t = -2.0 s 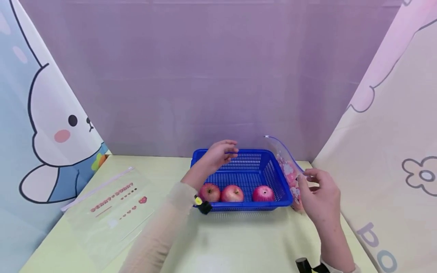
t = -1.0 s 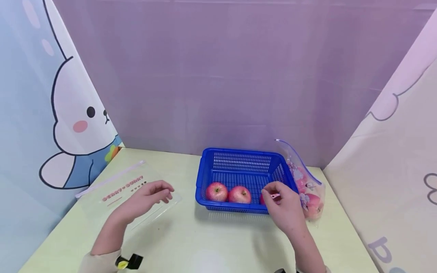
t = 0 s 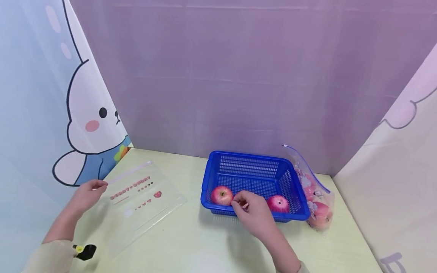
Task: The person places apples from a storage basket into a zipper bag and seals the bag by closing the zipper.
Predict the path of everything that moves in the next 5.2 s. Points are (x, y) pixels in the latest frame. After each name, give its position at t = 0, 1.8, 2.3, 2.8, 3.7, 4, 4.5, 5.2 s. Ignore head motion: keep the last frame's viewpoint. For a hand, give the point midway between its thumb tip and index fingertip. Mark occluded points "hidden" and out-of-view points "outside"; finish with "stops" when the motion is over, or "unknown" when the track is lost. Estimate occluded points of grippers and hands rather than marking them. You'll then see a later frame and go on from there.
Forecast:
clear zipper bag with strawberry print: (137, 203) (142, 198) hidden hidden (158, 186) (162, 186) (162, 168) (181, 178)

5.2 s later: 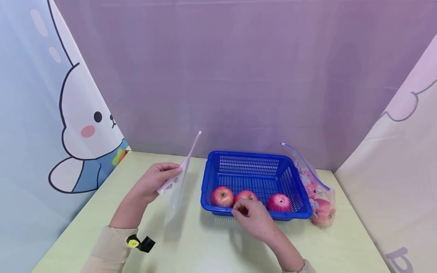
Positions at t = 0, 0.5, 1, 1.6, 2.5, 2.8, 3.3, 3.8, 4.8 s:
clear zipper bag with strawberry print: (178, 186) (197, 204) (204, 208) (205, 209) (207, 212) (206, 214) (205, 214) (205, 213) (202, 212)
left hand: (180, 171) (191, 187) (205, 193) (208, 193) (214, 203) (216, 205) (214, 206) (212, 207) (196, 193)
right hand: (232, 212) (231, 212) (231, 212) (231, 213) (230, 205) (228, 191) (224, 183) (220, 184) (224, 180)

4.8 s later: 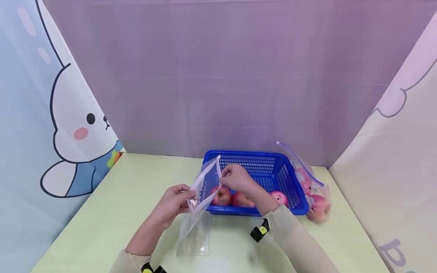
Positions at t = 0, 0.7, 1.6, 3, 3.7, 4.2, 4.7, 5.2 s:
clear zipper bag with strawberry print: (199, 212) (195, 210) (186, 197) (188, 189) (189, 189) (188, 191) stops
left hand: (193, 194) (184, 186) (168, 179) (177, 172) (181, 171) (184, 174) (180, 175) (179, 178)
right hand: (221, 180) (220, 184) (214, 179) (218, 174) (227, 174) (220, 191) (215, 200) (213, 200)

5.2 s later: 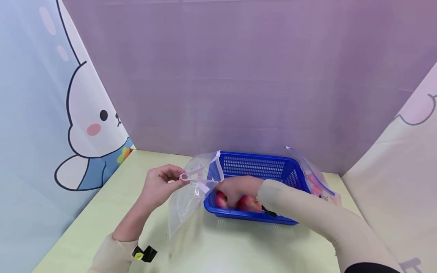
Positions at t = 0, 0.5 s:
red-yellow apple: (224, 199) (231, 194)
right hand: (218, 202) (228, 197)

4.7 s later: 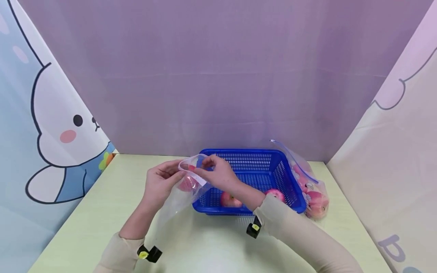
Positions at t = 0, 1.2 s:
clear zipper bag with strawberry print: (183, 190) (176, 179)
red-yellow apple: (187, 180) (165, 194)
left hand: (182, 168) (167, 154)
right hand: (196, 167) (208, 168)

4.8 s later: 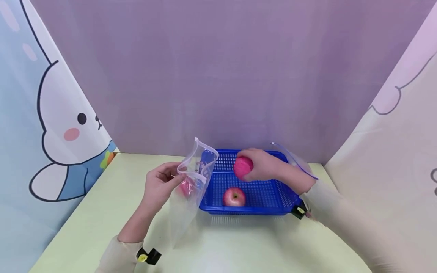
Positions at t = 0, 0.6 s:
deep pink apple: (244, 168) (212, 147)
right hand: (238, 169) (211, 146)

